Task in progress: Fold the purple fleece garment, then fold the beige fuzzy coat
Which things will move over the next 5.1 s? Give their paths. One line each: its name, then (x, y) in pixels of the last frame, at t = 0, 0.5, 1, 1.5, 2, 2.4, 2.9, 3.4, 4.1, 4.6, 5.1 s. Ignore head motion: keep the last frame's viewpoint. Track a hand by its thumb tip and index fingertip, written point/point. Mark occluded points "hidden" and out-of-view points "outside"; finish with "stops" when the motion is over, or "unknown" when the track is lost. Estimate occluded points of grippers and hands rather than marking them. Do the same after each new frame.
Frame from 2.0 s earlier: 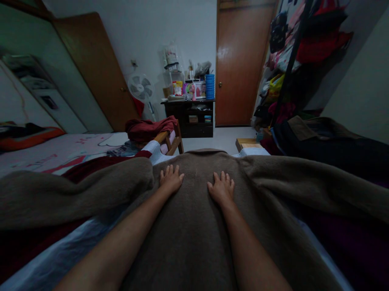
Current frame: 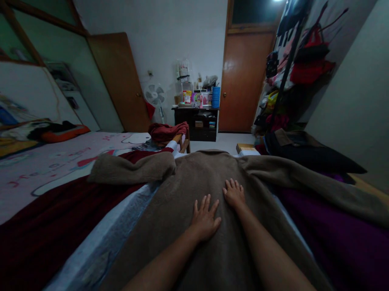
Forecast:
beige fuzzy coat: (205, 192) (205, 192) (205, 192) (205, 192) (205, 192) (205, 192) (205, 192) (209, 197) (207, 201) stops
right hand: (224, 188)/(227, 181) (231, 211)/(233, 200) (236, 228)/(238, 213) (239, 234)/(238, 218) (227, 237)/(227, 222) (233, 260)/(228, 237) (273, 216)/(270, 202) (314, 188)/(314, 177) (272, 209)/(266, 205) (306, 211)/(302, 205) (301, 221)/(305, 208)

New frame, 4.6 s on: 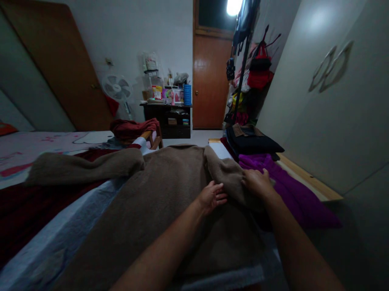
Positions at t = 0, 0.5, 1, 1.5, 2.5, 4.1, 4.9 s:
beige fuzzy coat: (177, 190) (177, 190) (177, 191) (175, 190) (172, 191) (163, 191) (164, 191)
left hand: (224, 184)/(222, 182) (224, 191)/(219, 182) (226, 198)/(220, 182) (210, 213)/(197, 192) (170, 164)/(172, 158) (128, 171)/(124, 162) (201, 189)/(204, 182)
right hand: (243, 179)/(242, 176) (241, 186)/(244, 178) (227, 187)/(226, 184) (217, 195)/(214, 191) (224, 225)/(216, 202) (195, 241)/(188, 235) (197, 241)/(197, 216)

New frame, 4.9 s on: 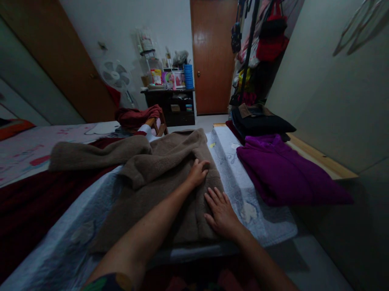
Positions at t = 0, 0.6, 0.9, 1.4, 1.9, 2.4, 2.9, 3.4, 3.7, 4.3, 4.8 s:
beige fuzzy coat: (171, 173) (170, 174) (170, 174) (170, 174) (170, 174) (169, 172) (172, 168) (172, 164) stops
left hand: (207, 171)/(209, 164) (213, 177)/(213, 170) (215, 179)/(213, 170) (210, 190)/(211, 177) (197, 188)/(201, 184) (181, 164)/(183, 154) (190, 156)/(190, 154) (191, 154)/(195, 150) (191, 154)/(195, 150) stops
right hand: (205, 215)/(204, 194) (203, 215)/(202, 197) (204, 219)/(203, 200) (218, 214)/(211, 209) (207, 186)/(203, 176) (200, 157)/(197, 153) (197, 158)/(196, 151) (202, 148)/(200, 146) (196, 138)/(196, 133) (195, 138)/(199, 136) (195, 138)/(198, 135)

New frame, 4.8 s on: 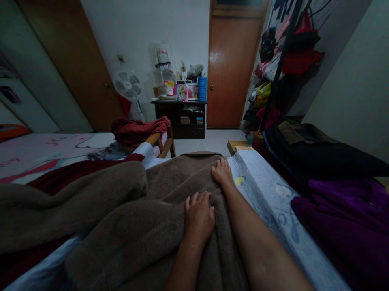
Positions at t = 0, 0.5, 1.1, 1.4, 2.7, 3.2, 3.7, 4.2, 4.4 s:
beige fuzzy coat: (179, 222) (180, 223) (181, 221) (180, 222) (179, 223) (179, 224) (176, 227) (179, 229) (182, 230)
left hand: (210, 207)/(212, 195) (217, 207)/(215, 192) (220, 210)/(221, 193) (219, 209)/(217, 191) (193, 210)/(201, 201) (197, 209)/(201, 202) (196, 204)/(200, 199) (203, 215)/(198, 202) (192, 211)/(196, 201)
right hand: (213, 167)/(218, 162) (223, 162)/(220, 158) (225, 158)/(224, 157) (223, 163)/(221, 158) (217, 171)/(220, 162) (220, 172)/(219, 168) (217, 182)/(217, 178) (218, 184)/(217, 180) (221, 184)/(220, 183)

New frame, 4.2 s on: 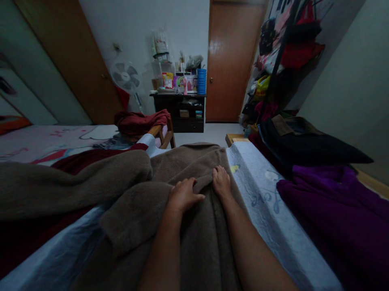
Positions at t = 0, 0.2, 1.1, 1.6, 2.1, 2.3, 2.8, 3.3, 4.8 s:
left hand: (201, 194)/(197, 184) (192, 191)/(195, 184) (167, 214)/(172, 194) (115, 203)/(132, 185) (155, 219)/(156, 206) (172, 197)/(166, 188) (164, 176)/(164, 174) (204, 198)/(206, 184) (176, 180)/(173, 174)
right hand: (215, 170)/(214, 168) (217, 170)/(216, 169) (212, 181)/(208, 179) (216, 182)/(210, 181) (215, 180)/(214, 185) (215, 178)/(211, 182) (213, 183)/(208, 178) (213, 181)/(207, 177) (215, 179)/(212, 168)

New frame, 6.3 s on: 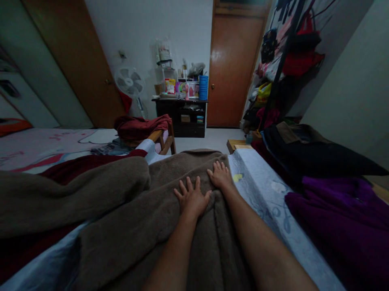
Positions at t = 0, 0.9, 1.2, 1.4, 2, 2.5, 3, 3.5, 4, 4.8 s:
left hand: (210, 191)/(197, 178) (209, 192)/(205, 177) stops
right hand: (208, 170)/(214, 163) (207, 167)/(206, 164) (203, 172)/(200, 171) (202, 171)/(200, 168) (209, 163)/(212, 157) (214, 164)/(217, 159) (214, 164)/(216, 159) (211, 166)/(214, 161) (214, 166)/(214, 163) (207, 167)/(214, 161)

